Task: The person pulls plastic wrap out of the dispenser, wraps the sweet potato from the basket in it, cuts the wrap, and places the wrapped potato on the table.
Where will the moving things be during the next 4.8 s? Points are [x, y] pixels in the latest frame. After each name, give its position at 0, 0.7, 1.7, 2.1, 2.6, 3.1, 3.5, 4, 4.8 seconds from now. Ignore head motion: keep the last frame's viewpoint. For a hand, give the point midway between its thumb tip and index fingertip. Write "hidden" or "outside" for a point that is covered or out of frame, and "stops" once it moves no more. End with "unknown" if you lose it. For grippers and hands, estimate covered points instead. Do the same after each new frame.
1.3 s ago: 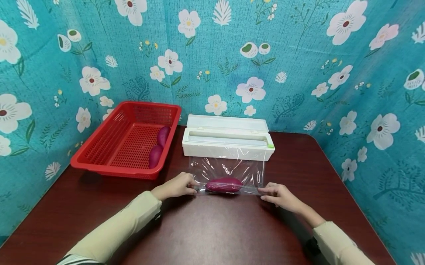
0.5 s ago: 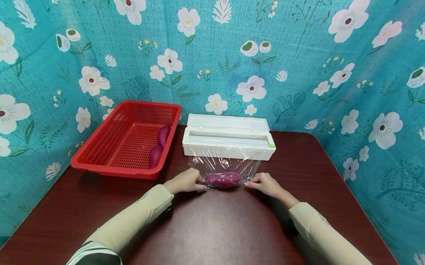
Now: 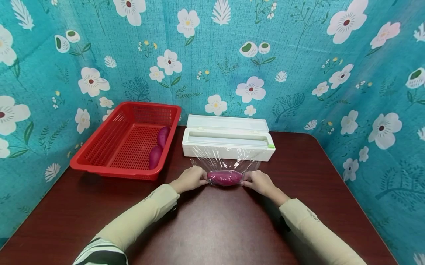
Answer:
purple sweet potato: [224, 177] [224, 175] [224, 171] [224, 171] [223, 170] [224, 167] [224, 165] [226, 161] [226, 156]
clear plastic wrap sheet: [225, 169] [224, 167] [224, 164] [224, 164] [224, 164] [224, 163] [225, 161] [226, 158] [226, 155]
left hand: [209, 184] [212, 183] [213, 175] [212, 176] [212, 169] [217, 168] [216, 163] [220, 161] [219, 156]
right hand: [246, 183] [248, 180] [242, 178] [242, 171] [241, 171] [241, 169] [241, 163] [240, 162] [240, 157]

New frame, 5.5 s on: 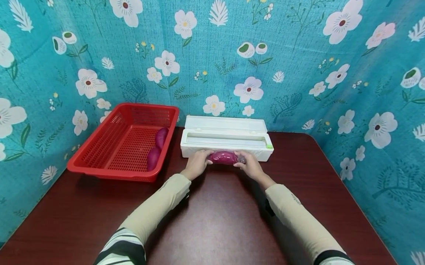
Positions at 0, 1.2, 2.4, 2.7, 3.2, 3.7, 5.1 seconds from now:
clear plastic wrap sheet: [224, 157] [224, 163] [217, 164] stops
left hand: [217, 157] [215, 166] [249, 151] [259, 146] [266, 143] [271, 144] [275, 146]
right hand: [238, 159] [240, 166] [270, 152] [269, 151] [264, 150] [266, 153] [267, 156]

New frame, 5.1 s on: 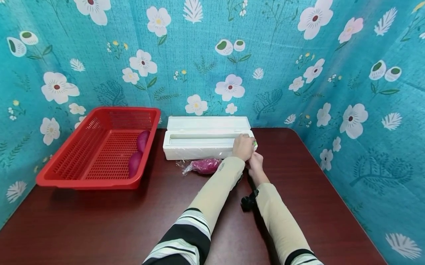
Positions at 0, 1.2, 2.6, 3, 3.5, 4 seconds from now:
green slide cutter: [254, 144] hidden [248, 145] [248, 145] [241, 147] [236, 145]
left hand: [258, 142] [254, 142] [249, 145] [247, 145] [241, 146] [237, 145]

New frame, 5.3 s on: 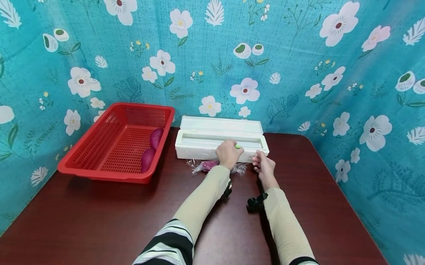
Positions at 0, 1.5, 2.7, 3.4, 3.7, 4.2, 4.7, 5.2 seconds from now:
green slide cutter: [238, 146] [236, 147] [234, 147] [225, 146] [224, 146] [203, 144] [188, 143] [180, 142]
left hand: [241, 150] [239, 150] [236, 147] [228, 143] [225, 143] [208, 142] [190, 139] [182, 139]
right hand: [260, 154] [266, 148] stops

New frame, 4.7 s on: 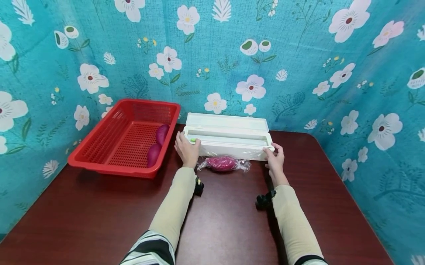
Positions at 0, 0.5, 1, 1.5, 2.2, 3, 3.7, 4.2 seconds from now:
purple sweet potato: [222, 163] [222, 163] [222, 163] [222, 163] [219, 166] [220, 167] [221, 172] [220, 171]
left hand: [195, 135] [188, 136] [193, 136] [201, 149] [211, 163] [215, 167] stops
right hand: [272, 146] [271, 146] [272, 143] [273, 151] [248, 164] [239, 167] [241, 171] [238, 166]

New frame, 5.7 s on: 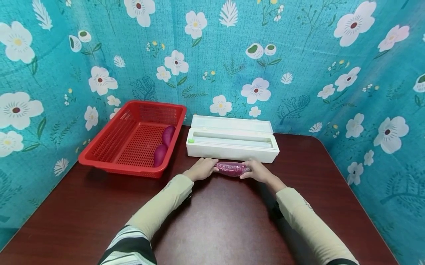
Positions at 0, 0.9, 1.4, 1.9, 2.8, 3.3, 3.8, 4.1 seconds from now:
purple sweet potato: [231, 169] [231, 174] [233, 174] [236, 169] [287, 146] [296, 158] [295, 164] [295, 164]
clear plastic wrap sheet: [231, 169] [231, 174] [233, 174] [236, 169] [287, 146] [296, 158] [295, 164] [295, 164]
left hand: [222, 167] [220, 175] [220, 174] [223, 161] [218, 160] [217, 163] [216, 165] [215, 159]
right hand: [243, 172] [243, 176] [244, 174] [248, 171] [298, 154] [304, 167] [301, 174] [304, 172]

